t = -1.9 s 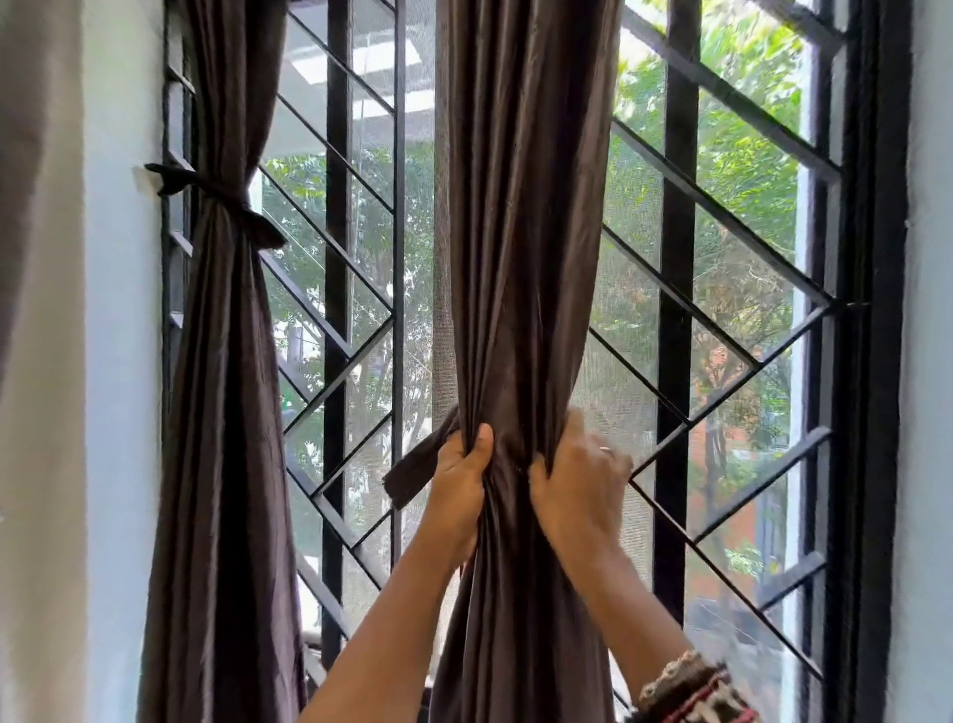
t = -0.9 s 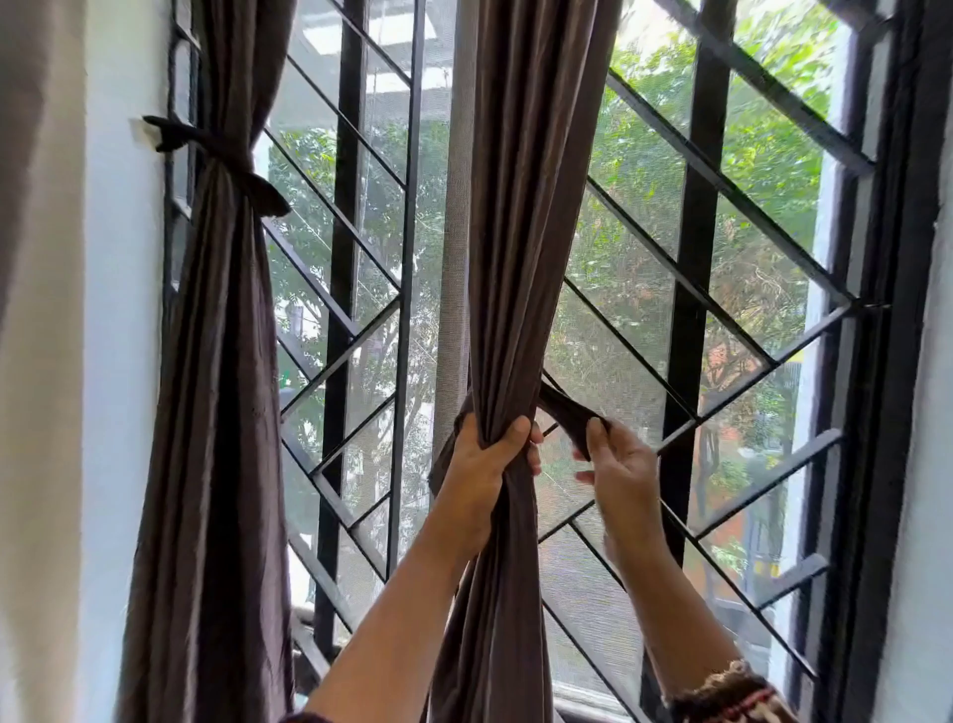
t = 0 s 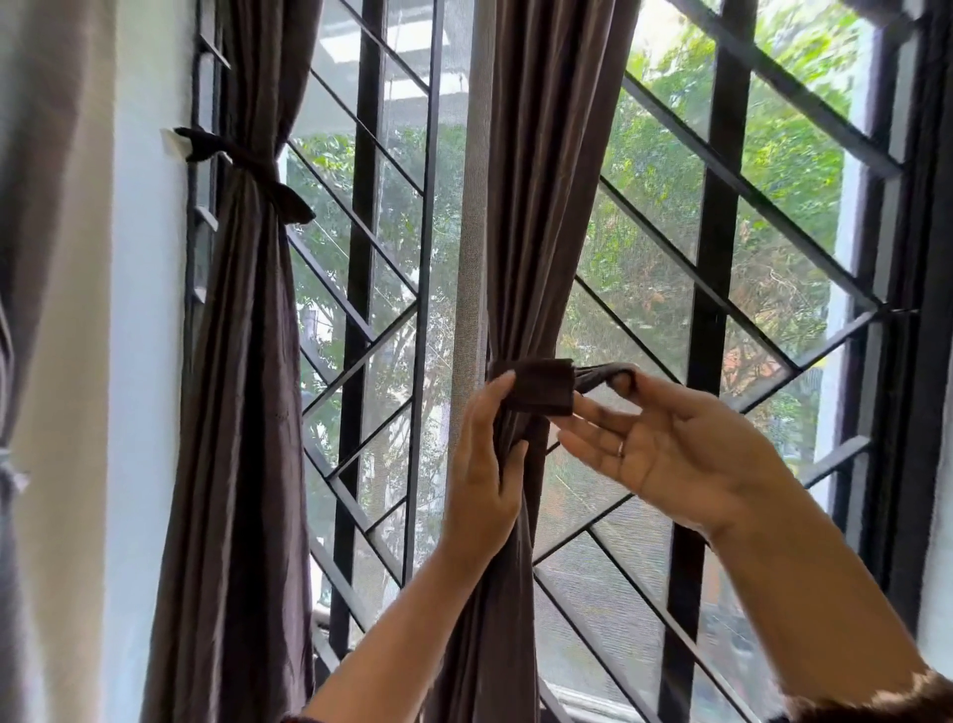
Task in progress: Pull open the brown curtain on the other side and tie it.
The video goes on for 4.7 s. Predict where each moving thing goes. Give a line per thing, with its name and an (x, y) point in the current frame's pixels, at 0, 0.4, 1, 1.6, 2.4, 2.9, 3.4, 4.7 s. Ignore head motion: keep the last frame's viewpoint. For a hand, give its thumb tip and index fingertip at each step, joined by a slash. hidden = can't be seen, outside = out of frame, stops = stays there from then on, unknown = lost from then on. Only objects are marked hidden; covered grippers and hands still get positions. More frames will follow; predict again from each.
brown curtain: (524, 410) (528, 403) (539, 409) (558, 413) (522, 406) (514, 423) (521, 433) (559, 462)
brown fabric curtain tie: (543, 385) (530, 376) (551, 398) (559, 403) (519, 385) (512, 395) (522, 409) (558, 434)
left hand: (519, 438)/(508, 371) (539, 452)/(531, 393) (601, 374)/(553, 382) (524, 390)/(541, 387) (495, 395)/(522, 386) (481, 390)/(503, 389) (480, 393)/(511, 384) (504, 481)/(524, 482)
right hand: (621, 372)/(612, 388) (535, 370)/(523, 378) (528, 423)/(525, 426) (614, 420)/(596, 418) (553, 369)/(520, 351) (551, 415)/(514, 370) (592, 443)/(584, 417) (583, 481)/(594, 490)

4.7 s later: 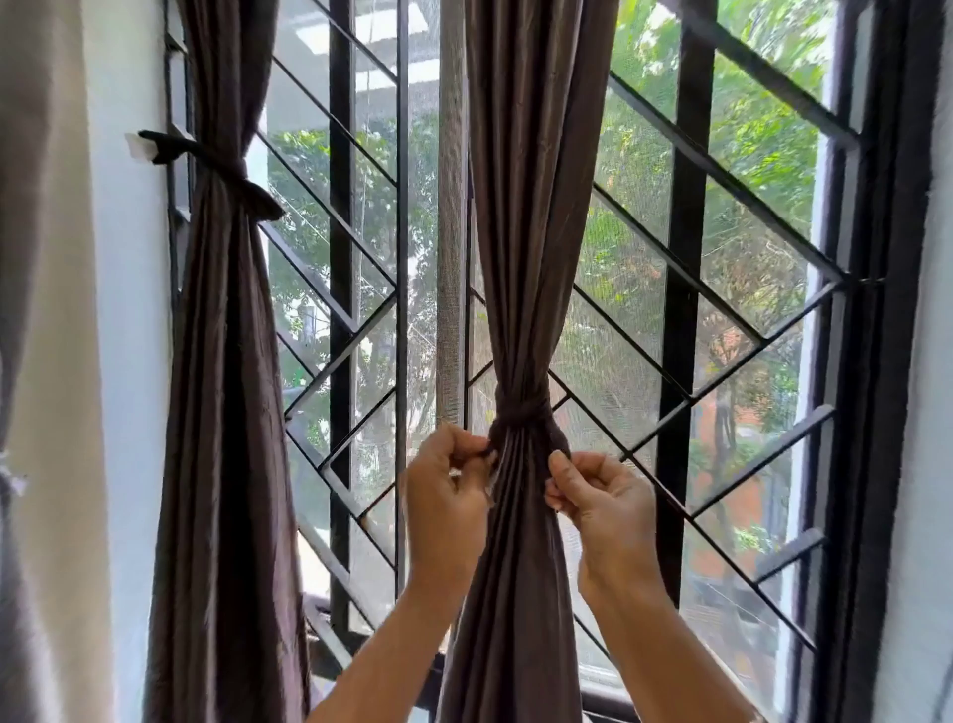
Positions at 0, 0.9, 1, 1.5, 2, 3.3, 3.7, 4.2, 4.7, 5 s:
brown curtain: (524, 440) (528, 395) (531, 365) (559, 63) (632, 30) outside outside outside stops
brown fabric curtain tie: (523, 413) outside stops
left hand: (474, 460)/(487, 459) (513, 310)/(475, 267) (524, 258)/(486, 212) outside outside outside outside outside (863, 458)/(780, 349) outside/(711, 593)
right hand: (548, 457)/(558, 464) (551, 311)/(547, 299) (557, 252)/(551, 237) outside outside outside outside outside outside (917, 614)/outside

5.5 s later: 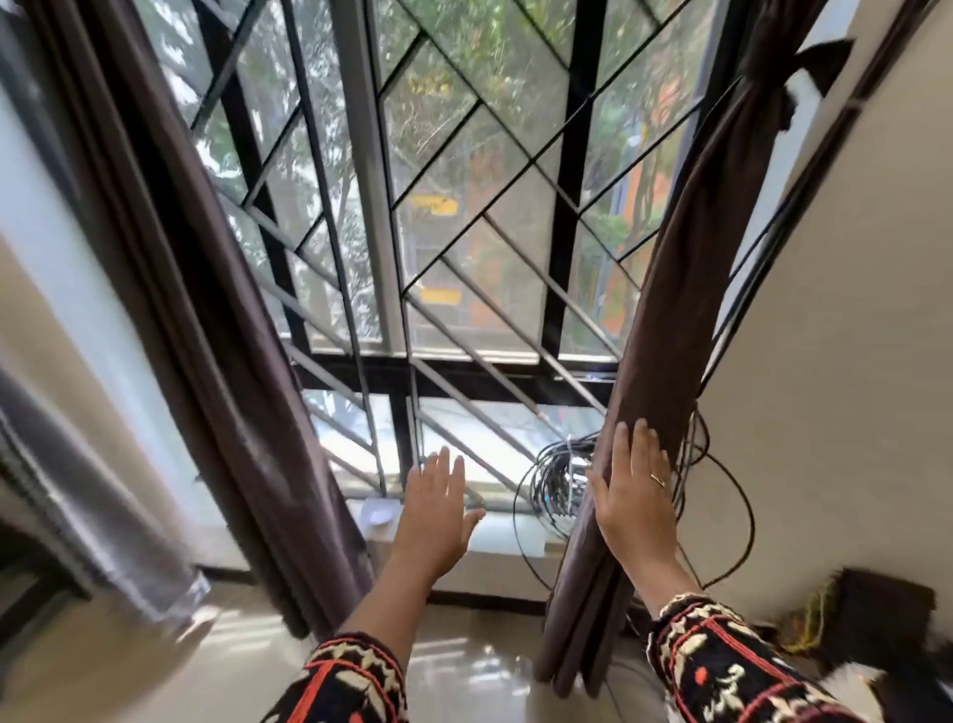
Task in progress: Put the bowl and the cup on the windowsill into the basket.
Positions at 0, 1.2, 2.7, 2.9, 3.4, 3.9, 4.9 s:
clear cut-glass cup: hidden (407, 483) (434, 531) (426, 520) (398, 487) (295, 559) outside
left hand: (481, 505)/(455, 450) (386, 498)/(369, 462) (416, 526)/(422, 520) (400, 517)/(414, 510) (362, 483)/(379, 480) (238, 565)/(271, 551) outside
right hand: (591, 483)/(620, 437) (432, 504)/(456, 471) (463, 514)/(453, 530) (453, 508)/(448, 518) (424, 471)/(420, 478) (322, 530)/(312, 540) outside

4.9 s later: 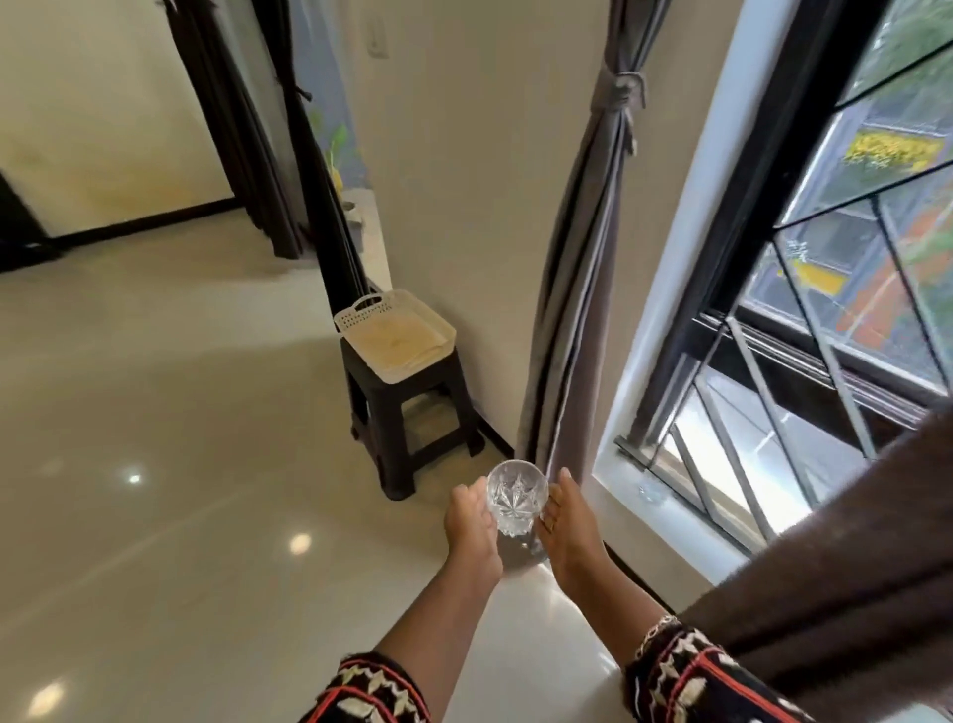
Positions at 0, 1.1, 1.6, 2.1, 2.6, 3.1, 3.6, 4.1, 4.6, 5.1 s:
clear cut-glass cup: (515, 496) (401, 318) (382, 331) (385, 349) stops
left hand: (468, 492)/(484, 484) (368, 316)/(382, 313) (351, 322)/(365, 324) (364, 333)/(376, 332) (367, 330)/(379, 337) (394, 332)/(397, 330) (440, 387)/(451, 379) (531, 462)/(544, 462) (615, 452)/(622, 455) (621, 462)/(623, 465)
right hand: (555, 473)/(530, 480) (412, 291)/(407, 297) (396, 309)/(396, 324) (398, 332)/(394, 345) (394, 338)/(391, 355) (398, 326)/(418, 328) (443, 395)/(474, 384) (523, 490)/(570, 492) (633, 489)/(666, 501) (673, 493)/(669, 505)

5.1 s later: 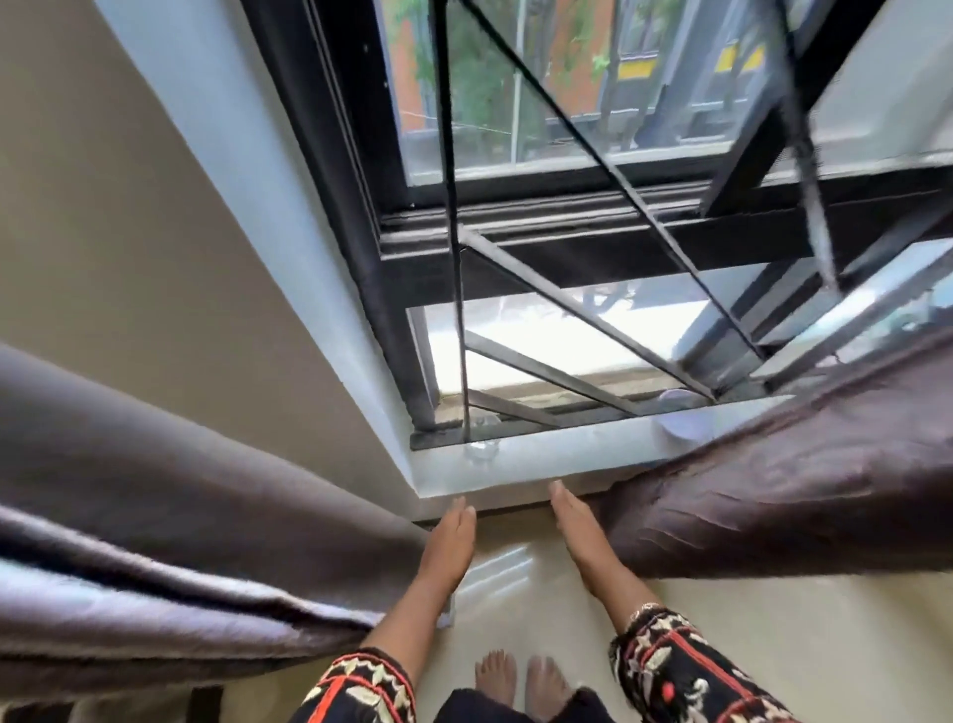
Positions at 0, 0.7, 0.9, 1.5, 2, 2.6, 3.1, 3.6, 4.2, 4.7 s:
clear cut-glass cup: (482, 440) (482, 440) (486, 438) (509, 485) (545, 484) outside outside outside outside outside
left hand: (469, 505)/(464, 492) (457, 442)/(471, 446) (465, 449)/(464, 451) (455, 476)/(487, 476) (475, 457)/(520, 465) outside outside outside outside outside
right hand: (550, 481)/(545, 482) (527, 424)/(511, 434) (524, 420)/(509, 433) (563, 468)/(530, 474) (627, 485)/(583, 482) outside outside outside outside outside

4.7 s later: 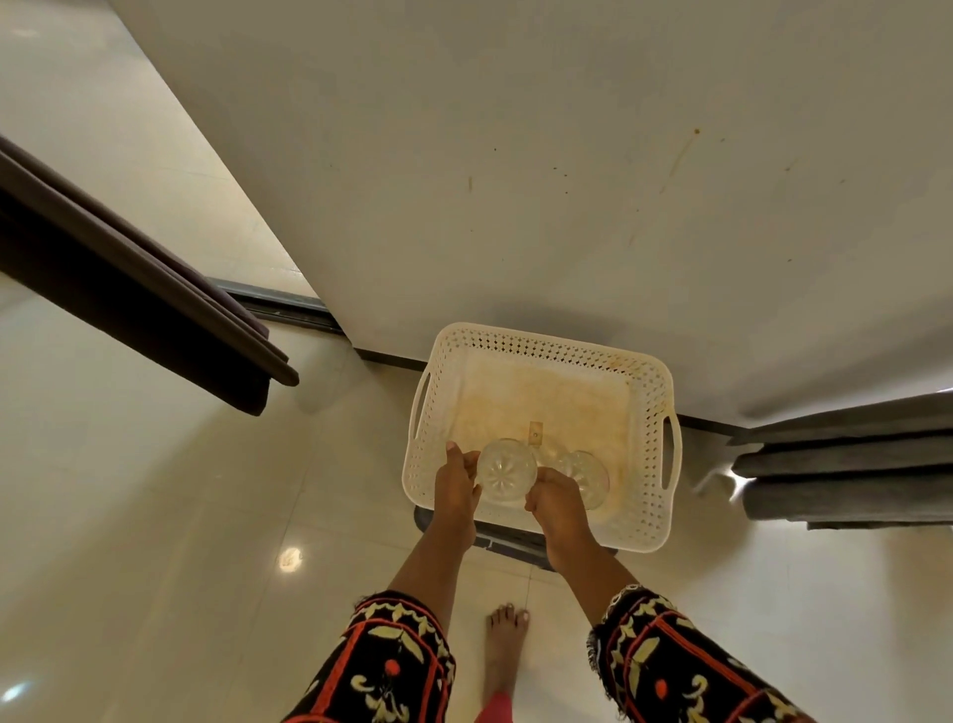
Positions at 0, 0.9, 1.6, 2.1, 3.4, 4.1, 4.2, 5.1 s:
left hand: (452, 447)/(486, 456) (501, 460)/(489, 444) (870, 593)/(814, 528) outside outside outside outside outside
right hand: (527, 515)/(518, 494) (558, 492)/(563, 468) (913, 625)/(939, 570) outside outside outside outside outside

